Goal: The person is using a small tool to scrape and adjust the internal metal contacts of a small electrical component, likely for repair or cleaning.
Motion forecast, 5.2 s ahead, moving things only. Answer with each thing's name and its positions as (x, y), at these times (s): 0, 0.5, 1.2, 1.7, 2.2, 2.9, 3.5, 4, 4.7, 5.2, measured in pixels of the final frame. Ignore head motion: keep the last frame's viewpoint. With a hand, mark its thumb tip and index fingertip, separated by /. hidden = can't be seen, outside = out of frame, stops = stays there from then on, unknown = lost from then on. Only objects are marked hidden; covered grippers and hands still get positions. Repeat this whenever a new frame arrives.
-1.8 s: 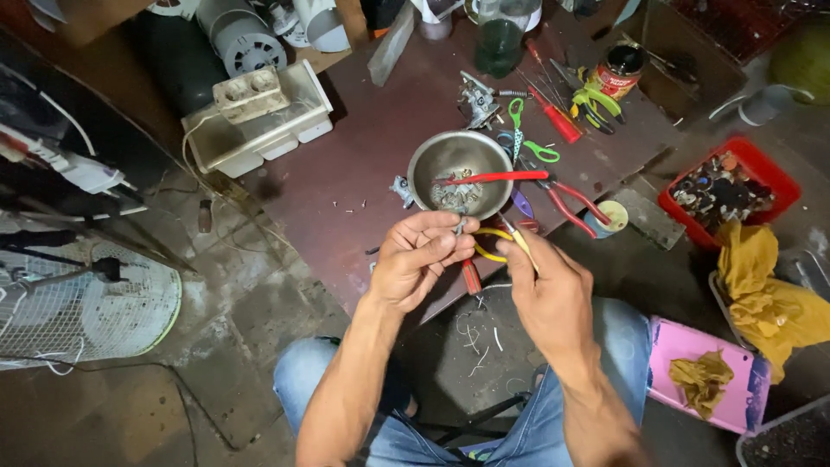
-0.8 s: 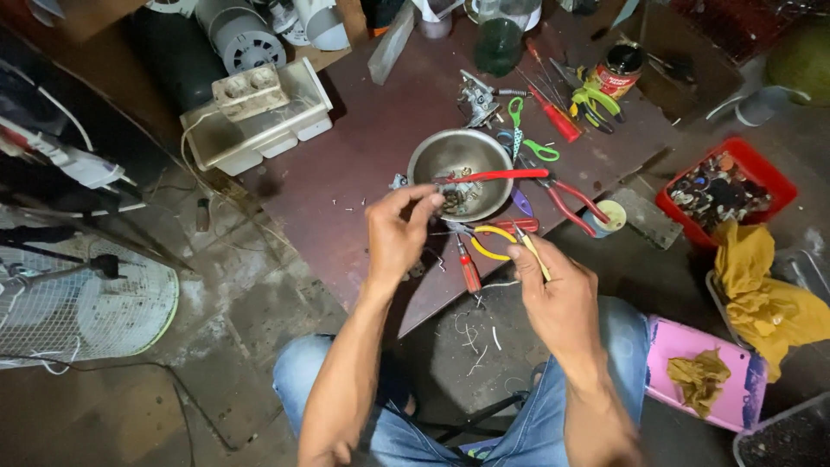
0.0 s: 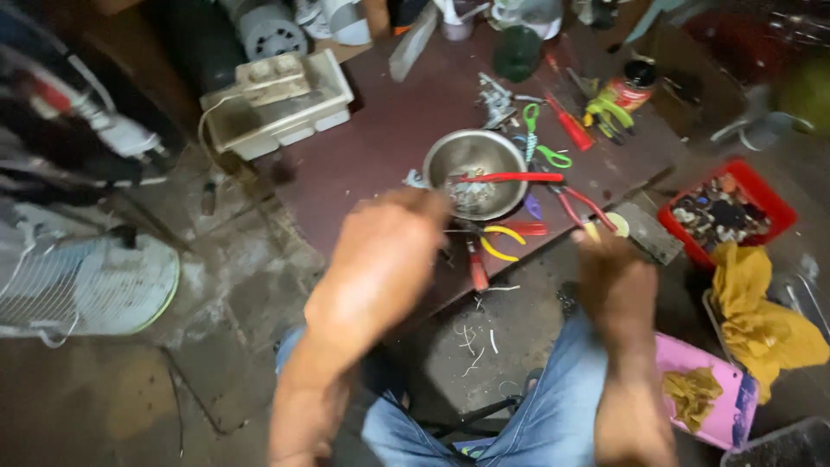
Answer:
yellow utility knife: (591, 233) (612, 229) (569, 248) (523, 274) (479, 274) (477, 269) (498, 284) (476, 279) (531, 342) (508, 294)
narrow metal bracket with holes: hidden (412, 254) (435, 252) (443, 251) (442, 251) (446, 252) (455, 259) (470, 256) (478, 274) (475, 294)
left hand: (454, 250)/(448, 214) (644, 435)/(656, 402) (451, 274)/(435, 252) (449, 275)/(422, 238) (427, 249)/(446, 235) (425, 259)/(442, 233) (440, 270)/(449, 235) (472, 290)/(454, 238) (469, 296)/(468, 252) (464, 270)/(478, 278)
right hand: (577, 240)/(585, 243) (606, 236)/(601, 238) (566, 258)/(564, 266) (520, 292)/(518, 261) (478, 285)/(476, 258) (476, 279)/(475, 260) (480, 280)/(469, 265) (483, 286)/(475, 279) (505, 303)/(492, 314) (513, 296)/(494, 286)

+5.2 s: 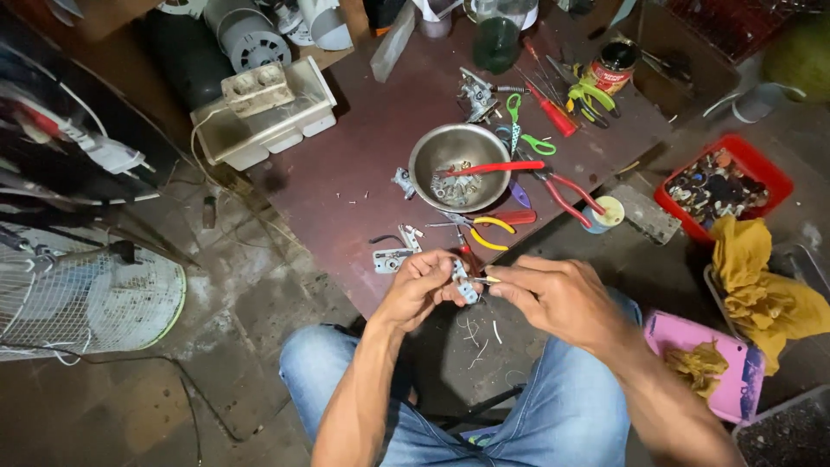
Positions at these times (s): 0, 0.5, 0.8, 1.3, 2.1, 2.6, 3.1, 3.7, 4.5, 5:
yellow utility knife: (493, 280) (494, 285) (500, 291) (506, 288) (525, 318) (499, 300) (506, 296) (484, 291) (516, 296) (496, 281)
narrow metal bracket with holes: (464, 283) (469, 290) (475, 292) (459, 258) (443, 245) (457, 261) (467, 272) (467, 269) (471, 271) (479, 273)
left hand: (451, 260)/(466, 268) (460, 271)/(471, 277) (466, 273)/(478, 277) (442, 266)/(455, 243) (426, 257)/(432, 233) (445, 284)/(447, 248) (455, 293)/(456, 254) (461, 291)/(452, 261) (462, 292)/(457, 256) (471, 296)/(467, 259)
right hand: (497, 281)/(479, 273) (502, 289)/(481, 283) (507, 296)/(489, 293) (515, 302)/(502, 286) (496, 323)/(517, 327) (501, 308)/(494, 302) (488, 287)/(482, 274) (480, 297)/(471, 285) (496, 288)/(488, 278) (499, 288)/(493, 284)

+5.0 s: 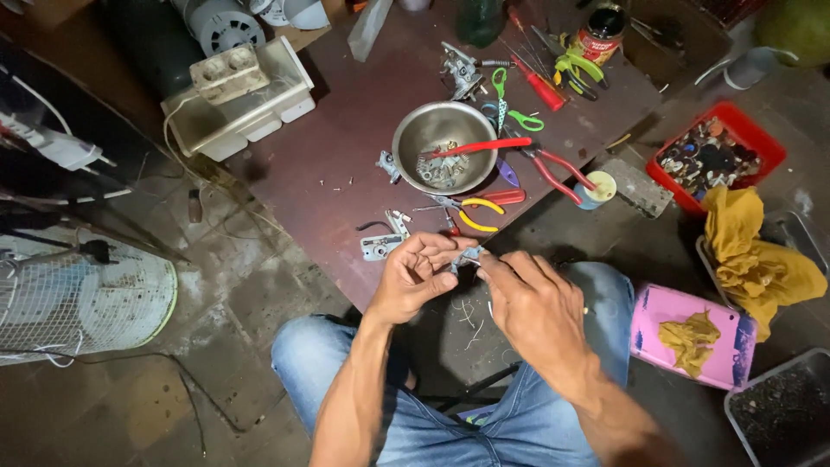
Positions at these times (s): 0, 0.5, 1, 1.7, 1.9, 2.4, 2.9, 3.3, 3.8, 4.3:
yellow utility knife: (484, 265) (478, 272) (506, 318) (505, 304) (490, 309) (482, 316) (477, 315) (509, 332) (476, 353) (481, 301)
narrow metal bracket with holes: (467, 257) (465, 259) (449, 260) (421, 239) (411, 230) (437, 194) (457, 167) stops
wide metal switch plate with slot: (381, 248) (381, 248) (381, 248) (381, 248) (381, 248) (381, 248) (381, 248) (381, 248) (352, 245) (371, 221)
left hand: (459, 281)/(454, 243) (464, 284)/(456, 252) (458, 284)/(443, 238) (433, 260)/(404, 215) (427, 247)/(392, 204) (457, 156)/(463, 168) (424, 146)/(438, 129) (375, 266)/(369, 232) (367, 250)/(363, 243) (388, 239)/(384, 211)
right hand: (487, 271)/(481, 268) (483, 278)/(475, 273) (493, 285)/(481, 282) (480, 298)/(486, 297) (471, 307)/(474, 311) (466, 316)/(478, 330) (470, 317)/(471, 305) (475, 298)/(472, 293) (477, 320)/(470, 313) (471, 290)/(469, 262)

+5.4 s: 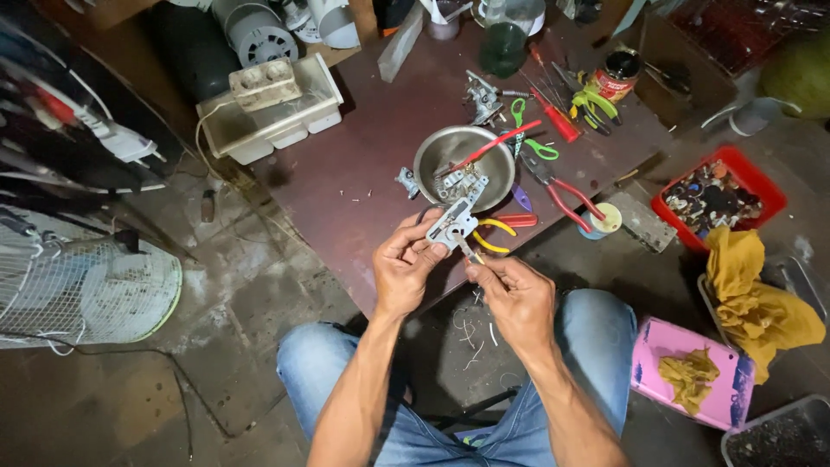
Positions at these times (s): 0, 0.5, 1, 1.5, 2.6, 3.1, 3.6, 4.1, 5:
yellow utility knife: (480, 261) (492, 247) (497, 251) (496, 249) (479, 262) (501, 321) (502, 310) (514, 294) (508, 289)
wide metal switch plate with slot: (451, 226) (455, 225) (456, 222) (453, 222) (454, 220) (366, 196) stops
left hand: (445, 245)/(436, 221) (448, 247)/(438, 221) (448, 246)/(437, 220) (447, 245)/(435, 220) (447, 243)/(433, 219) (362, 219)/(342, 204) (365, 220)/(346, 203) stops
right hand: (471, 267)/(476, 263) (486, 253)/(492, 247) (479, 249)/(484, 248) (480, 246)/(485, 244) (476, 264)/(477, 259) (498, 305)/(501, 303) (498, 291)/(497, 288) (509, 304)/(508, 292) (514, 305)/(518, 258)

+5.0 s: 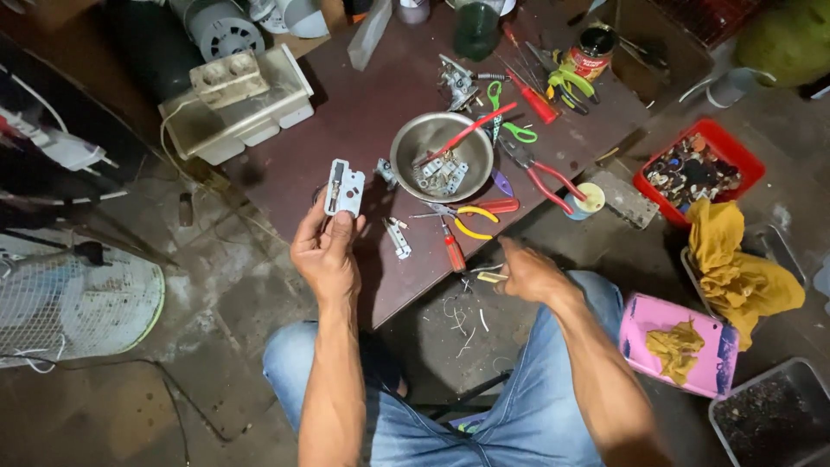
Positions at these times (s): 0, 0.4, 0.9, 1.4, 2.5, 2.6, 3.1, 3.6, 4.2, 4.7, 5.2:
yellow utility knife: (493, 276) (509, 300) (493, 233) (429, 289) (440, 282) (449, 267) (507, 296) (514, 267) (520, 266) (523, 256) (492, 230)
wide metal switch plate with slot: (344, 189) (361, 192) (423, 231) (414, 233) (407, 251) (411, 252) (380, 243) (380, 235) (380, 234) (417, 232) (426, 244)
left hand: (346, 215)/(327, 199) (359, 216)/(342, 198) (412, 251)/(406, 222) (419, 259)/(410, 200) (403, 292)/(415, 216) (405, 292)/(418, 216) (355, 278)/(381, 209) (357, 270)/(382, 199) (366, 269)/(383, 201) (429, 249)/(393, 200) (415, 248)/(410, 219)
right hand: (500, 292)/(502, 245) (518, 317)/(509, 263) (455, 241)/(461, 225) (422, 254)/(413, 255) (446, 283)/(438, 282) (452, 276)/(443, 273) (512, 274)/(506, 275) (514, 245)/(511, 251) (522, 245)/(520, 250) (498, 268)/(509, 254) (454, 241)/(461, 233)

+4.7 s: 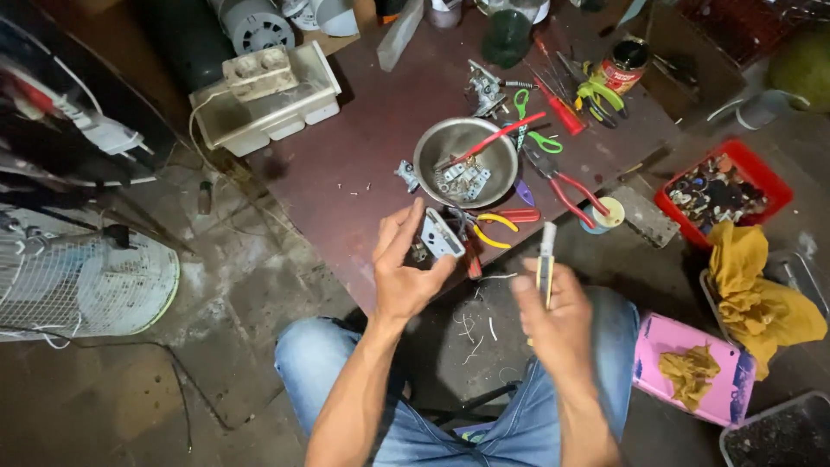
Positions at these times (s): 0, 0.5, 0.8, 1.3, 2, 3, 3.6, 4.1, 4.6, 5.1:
yellow utility knife: (546, 266) (518, 237) (519, 234) (496, 242) (448, 254) (446, 250) (449, 263) stops
wide metal switch plate with slot: (441, 235) (449, 247) (446, 251) (429, 231) stops
left hand: (451, 253)/(419, 201) (438, 251)/(434, 221) (431, 255)/(431, 228) (418, 243)/(411, 231) (413, 243)/(401, 235) (418, 236)/(409, 231) (416, 244)/(412, 235) (412, 249)/(403, 244) (415, 251)/(404, 249) (420, 252)/(410, 251)
right hand: (519, 276)/(531, 262) (478, 246)/(485, 238) (475, 239)/(482, 231) (482, 251)/(475, 244) (449, 272)/(442, 244) (436, 260)/(426, 244) (447, 275)/(445, 246) (437, 275)/(439, 249) (442, 275)/(445, 245) (442, 281)/(460, 240)

